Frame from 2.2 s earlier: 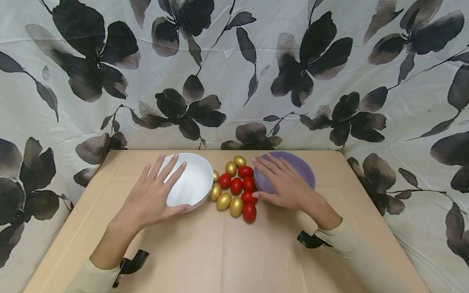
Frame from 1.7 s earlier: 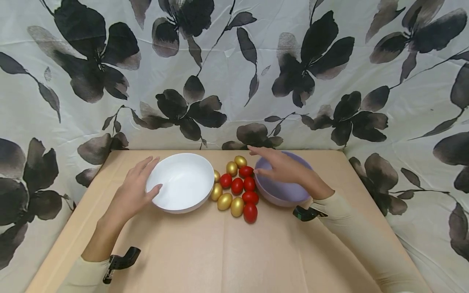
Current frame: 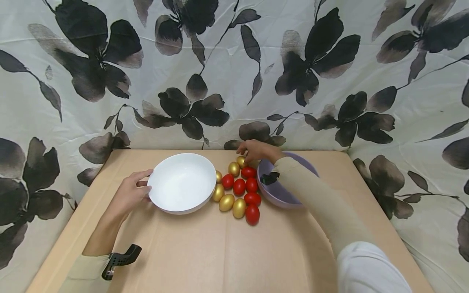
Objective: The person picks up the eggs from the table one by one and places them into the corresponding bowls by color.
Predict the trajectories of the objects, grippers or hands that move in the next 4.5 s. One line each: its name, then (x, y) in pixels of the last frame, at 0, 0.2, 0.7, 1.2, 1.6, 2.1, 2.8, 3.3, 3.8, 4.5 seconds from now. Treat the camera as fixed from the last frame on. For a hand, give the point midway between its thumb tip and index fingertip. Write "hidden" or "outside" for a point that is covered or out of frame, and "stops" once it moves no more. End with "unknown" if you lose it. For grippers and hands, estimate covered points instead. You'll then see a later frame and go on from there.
gold egg: (242, 162) (242, 162) (241, 162) (241, 160) (242, 156) (242, 154) (237, 154) (231, 158) (222, 163) (201, 174)
right hand: (239, 159) (239, 161) (238, 163) (238, 161) (239, 157) (239, 156) (233, 156) (227, 158) (218, 164) (196, 176)

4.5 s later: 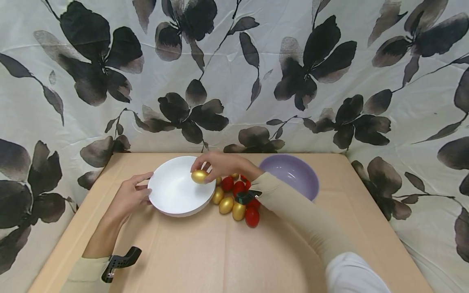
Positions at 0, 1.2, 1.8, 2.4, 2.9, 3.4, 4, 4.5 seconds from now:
gold egg: (200, 177) (192, 192) stops
right hand: (196, 179) (199, 175) (221, 164) (229, 167) (230, 171) (228, 171) stops

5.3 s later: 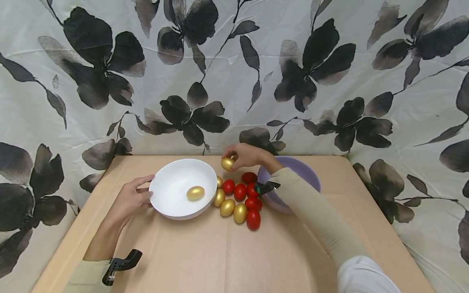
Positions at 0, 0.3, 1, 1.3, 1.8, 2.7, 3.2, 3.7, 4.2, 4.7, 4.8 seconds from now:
gold egg: (228, 164) (225, 164) (215, 169) (211, 172) (204, 179) (197, 197) (187, 203) stops
right hand: (225, 166) (222, 166) (212, 172) (208, 175) (200, 182) (193, 198) (195, 198) (203, 179) (214, 171) (219, 171) (219, 172)

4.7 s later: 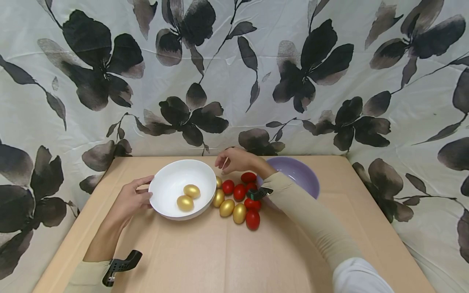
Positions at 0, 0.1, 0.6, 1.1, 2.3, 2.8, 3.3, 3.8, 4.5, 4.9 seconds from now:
gold egg: (218, 182) (218, 182) (218, 182) (218, 180) (219, 175) (219, 171) (219, 169) (218, 168) (215, 168) (213, 171)
right hand: (218, 171) (218, 172) (216, 179) (215, 182) (215, 176) (217, 173) (217, 172) (216, 171) (212, 171) (209, 173)

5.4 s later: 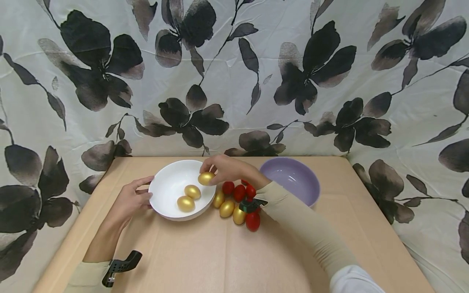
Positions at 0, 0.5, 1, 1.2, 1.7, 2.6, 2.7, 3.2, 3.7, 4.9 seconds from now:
gold egg: (207, 178) (202, 184) (198, 192) (198, 193) (197, 197) stops
right hand: (203, 180) (199, 186) (196, 192) (195, 194) (196, 192) (216, 192) (218, 193) (224, 201) (226, 207) (221, 213)

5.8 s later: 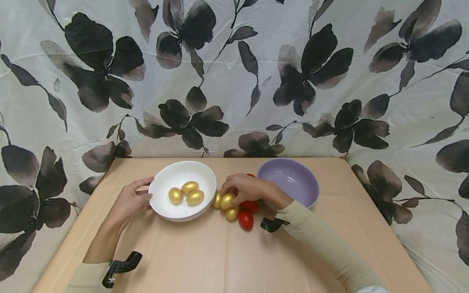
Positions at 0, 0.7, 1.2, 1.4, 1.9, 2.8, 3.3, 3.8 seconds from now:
gold egg: (228, 200) (225, 194) (218, 192) (214, 192) (208, 191) (200, 198) (198, 204) (183, 205)
right hand: (224, 202) (221, 197) (214, 193) (211, 193) (203, 194) (195, 201) (195, 206) (199, 194)

